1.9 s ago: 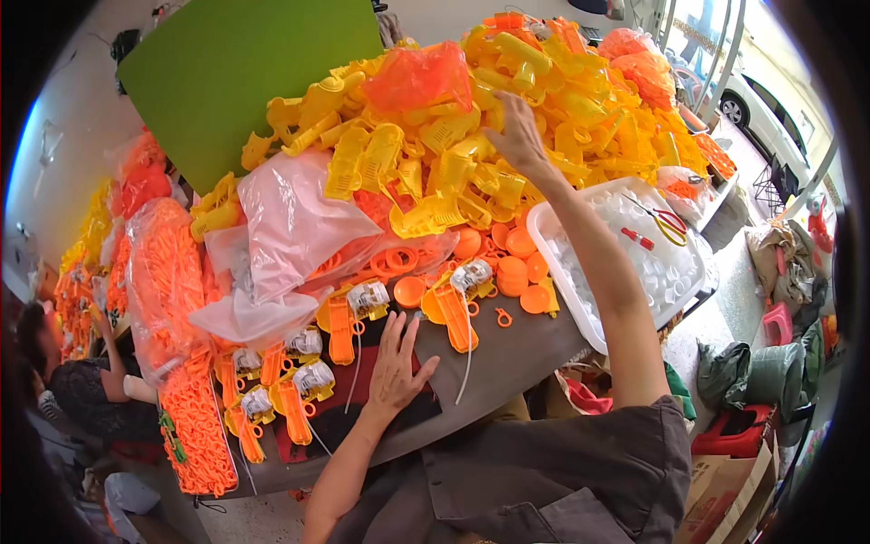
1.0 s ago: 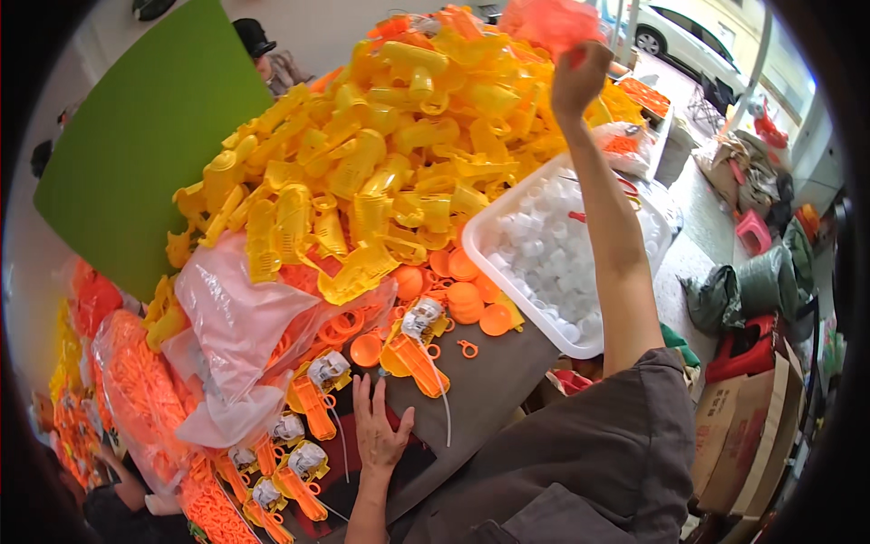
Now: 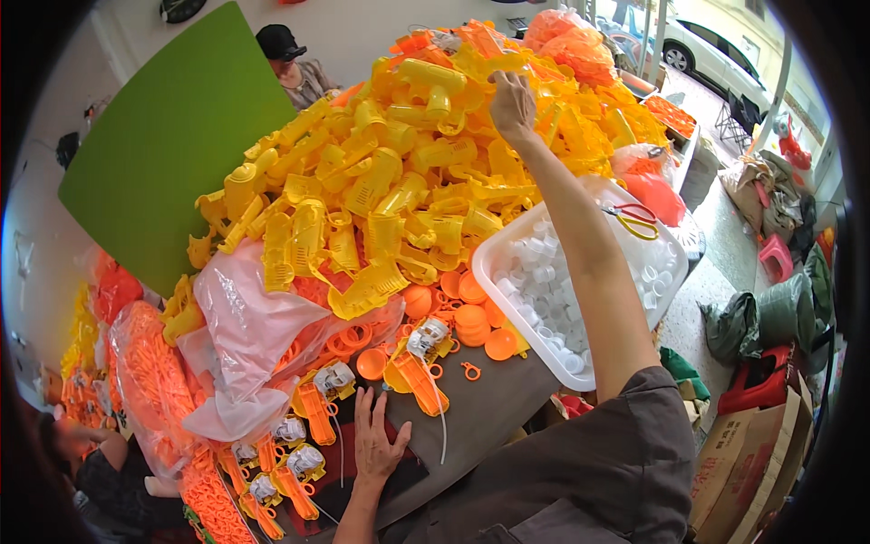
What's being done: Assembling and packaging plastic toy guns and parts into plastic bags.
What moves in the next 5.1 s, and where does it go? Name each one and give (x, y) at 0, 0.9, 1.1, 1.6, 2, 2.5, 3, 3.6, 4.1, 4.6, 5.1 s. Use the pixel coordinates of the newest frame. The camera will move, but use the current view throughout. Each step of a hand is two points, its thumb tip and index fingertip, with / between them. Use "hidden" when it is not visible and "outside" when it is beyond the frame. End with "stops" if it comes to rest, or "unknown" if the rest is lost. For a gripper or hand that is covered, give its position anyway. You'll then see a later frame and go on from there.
yellow toy gun shell half: (506, 65) (376, 370) (391, 459) (362, 418) (357, 424) (360, 424) (360, 425) (357, 431) stops
orange toy gun handle insert: hidden hidden hidden hidden hidden hidden hidden outside (301, 538) (303, 521) (339, 533)
left hand: (408, 425)/(384, 395) (408, 429)/(383, 404) (361, 472)/(365, 445) outside (350, 535)/(343, 538) outside (383, 529)/(367, 531) outside outside outside outside
right hand: (499, 89)/(495, 79) (433, 363)/(425, 359) (405, 482)/(395, 469) (389, 429)/(366, 422) (387, 435)/(366, 429) (388, 432)/(371, 429) (389, 435)/(373, 433) (386, 438)/(369, 439) outside (312, 536)/(287, 540) outside

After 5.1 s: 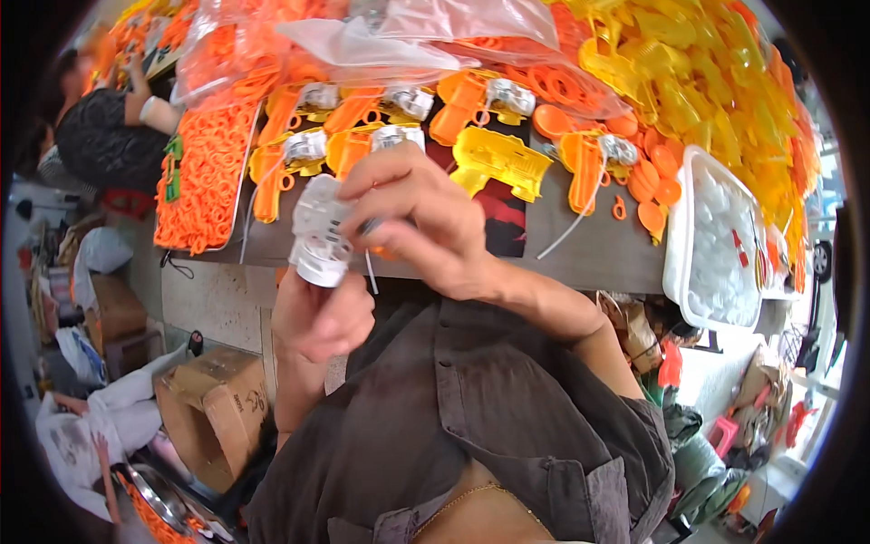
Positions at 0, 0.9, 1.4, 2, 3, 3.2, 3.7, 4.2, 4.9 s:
yellow toy gun shell half: (498, 160) (482, 168) (497, 167) (488, 180) (500, 160) (489, 155) (492, 161) (475, 153) (467, 152)
white motor mechanism with tube: (324, 228) (539, 224) (539, 224) (539, 224) (520, 206) (528, 180) (508, 213) stops
orange toy gun handle insert: (383, 250) (607, 253) (607, 253) (607, 253) (586, 163) (583, 133) (475, 200) (475, 182) (476, 181)
left hand: (309, 238)/(365, 241) (472, 165)/(472, 144) (477, 164)/(483, 143) (479, 179)/(480, 157) (497, 182)/(490, 174) (501, 179)/(500, 171) (473, 168)/(468, 155) (478, 200)/(468, 162) (476, 199)/(472, 180)
right hand: (379, 230)/(359, 221) (513, 188)/(515, 184) (514, 193)/(521, 193) (513, 195)/(521, 197) (597, 176)/(599, 172) (593, 140)/(592, 143) (487, 220)/(501, 186) (504, 179)/(500, 161) (501, 164)/(492, 155)

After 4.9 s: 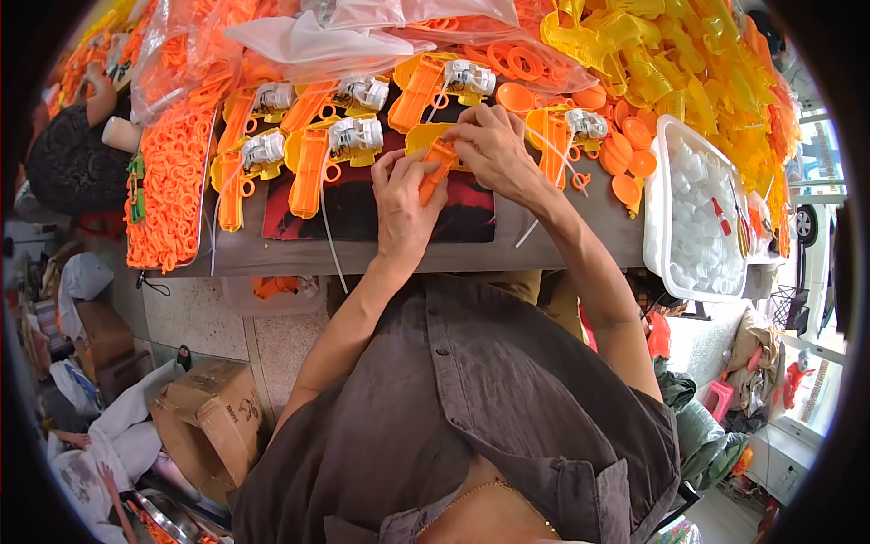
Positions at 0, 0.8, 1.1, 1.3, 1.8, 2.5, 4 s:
yellow toy gun shell half: (426, 137) (445, 151) (446, 152) (446, 153) (461, 163) (457, 177) (460, 155)
white motor mechanism with tube: (473, 195) (473, 195) (473, 195) (473, 195) (473, 178) (472, 157) (436, 130)
orange toy gun handle insert: (436, 166) (426, 164) (426, 164) (428, 165) hidden hidden (418, 217)
left hand: (439, 185)/(432, 165) (432, 177)/(427, 159) (433, 178)/(426, 159) (433, 180)/(430, 161) (452, 175)/(452, 168) (458, 170)/(459, 127) (441, 150)/(434, 113)
right hand: (461, 146)/(452, 138) (475, 167)/(468, 153) (476, 167)/(467, 152) (472, 169)/(466, 155) (490, 211)/(477, 186) (494, 132)/(491, 158) (454, 161)/(456, 154)

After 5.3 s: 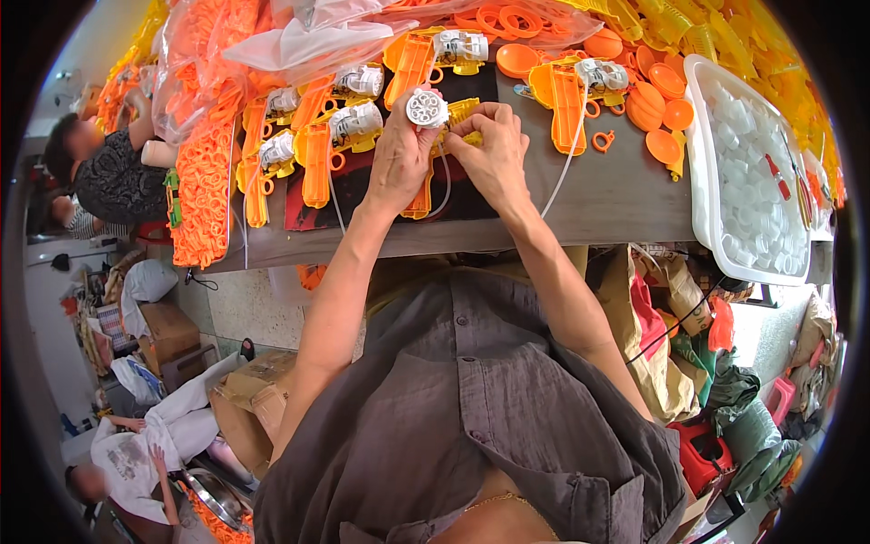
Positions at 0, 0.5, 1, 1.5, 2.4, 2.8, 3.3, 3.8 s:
yellow toy gun shell half: (459, 120) (460, 120) (465, 121) (462, 130) (462, 134) (461, 129) (448, 131) (446, 131)
white motor mechanism with tube: (426, 109) (431, 110) (442, 111) (438, 115) (444, 112) (439, 107) (449, 107) (450, 109)
left hand: (442, 122)/(425, 90) (439, 121)/(427, 88) (444, 126)/(431, 91) (441, 131)/(432, 95) (443, 132)/(435, 96) (433, 130)/(430, 88) (435, 127)/(444, 93) (430, 126)/(444, 93)
right hand: (446, 140)/(455, 134) (450, 139)/(458, 134) (456, 140)/(465, 131) (459, 131)/(460, 117) (477, 146)/(479, 93) (456, 163)/(465, 89) (449, 158)/(461, 82) (447, 156)/(459, 80)

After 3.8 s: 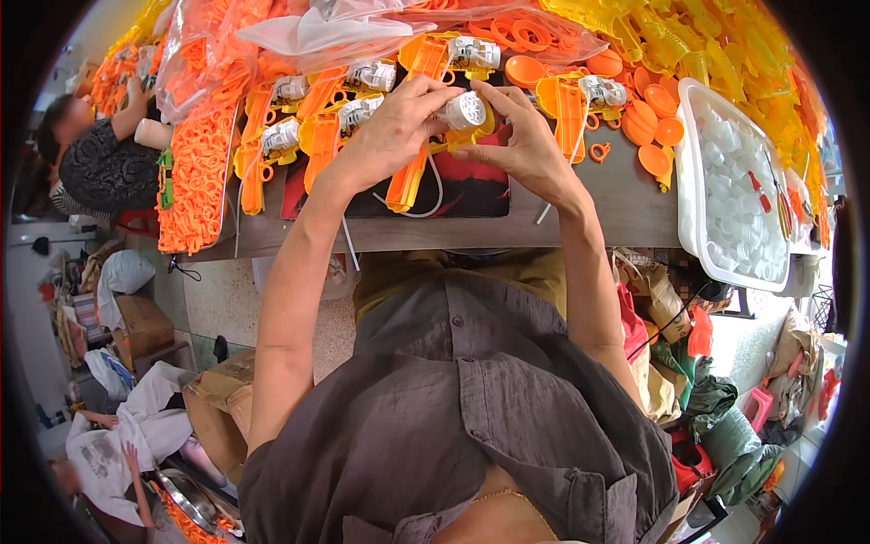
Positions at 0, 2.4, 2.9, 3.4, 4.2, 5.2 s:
yellow toy gun shell half: (459, 129) (422, 129) (429, 126) (492, 143) (451, 138) (453, 135)
white motor mechanism with tube: (462, 110) (471, 127) (472, 122) (467, 135) stops
orange toy gun handle insert: (406, 180) (397, 193) hidden hidden (414, 201) (433, 183)
orange ring trigger: (600, 151) (600, 151) (600, 151) (554, 168) (489, 195) (437, 166)
left hand: (441, 125)/(458, 94) (468, 153)/(462, 144) (457, 167)/(463, 138) (484, 160)/(477, 155) (431, 138)/(416, 134) (437, 147)/(428, 128)
right hand: (456, 154)/(473, 83) (481, 162)/(469, 123) (481, 147)/(477, 120) (578, 144)/(594, 123) (512, 188)/(504, 181) (458, 181)/(454, 157)

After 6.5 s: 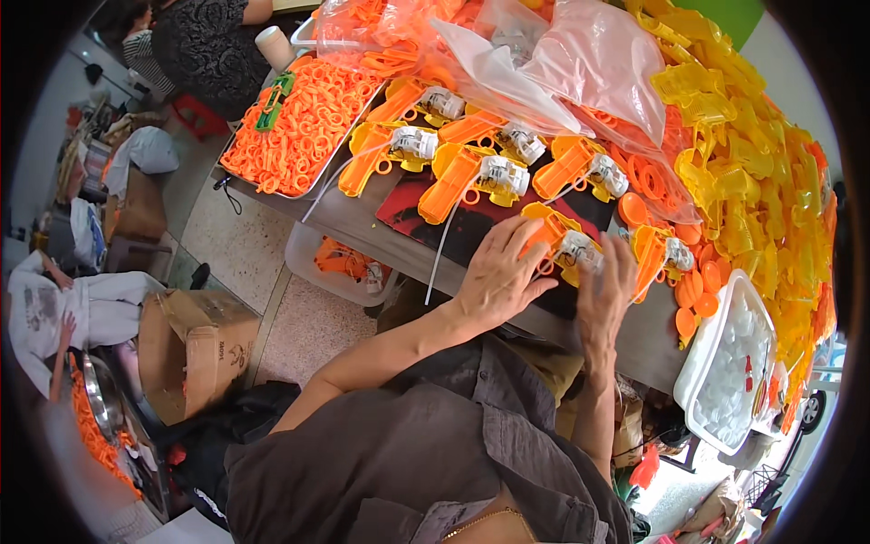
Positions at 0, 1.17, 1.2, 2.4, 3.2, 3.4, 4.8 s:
orange ring trigger: hidden hidden hidden (274, 175) (334, 171) hidden hidden
left hand: (544, 277)/(541, 250) (269, 159)/(265, 154) (276, 158)/(273, 152) (283, 160)/(278, 154) (346, 157)/(344, 145) (367, 161)/(366, 146) (534, 258)/(566, 243)
right hand: (583, 263)/(603, 234) (638, 269)/(640, 257) (640, 269)/(641, 258) (639, 271)/(639, 260) (640, 271)/(638, 260) (636, 271)/(636, 263) (628, 287)/(642, 267)

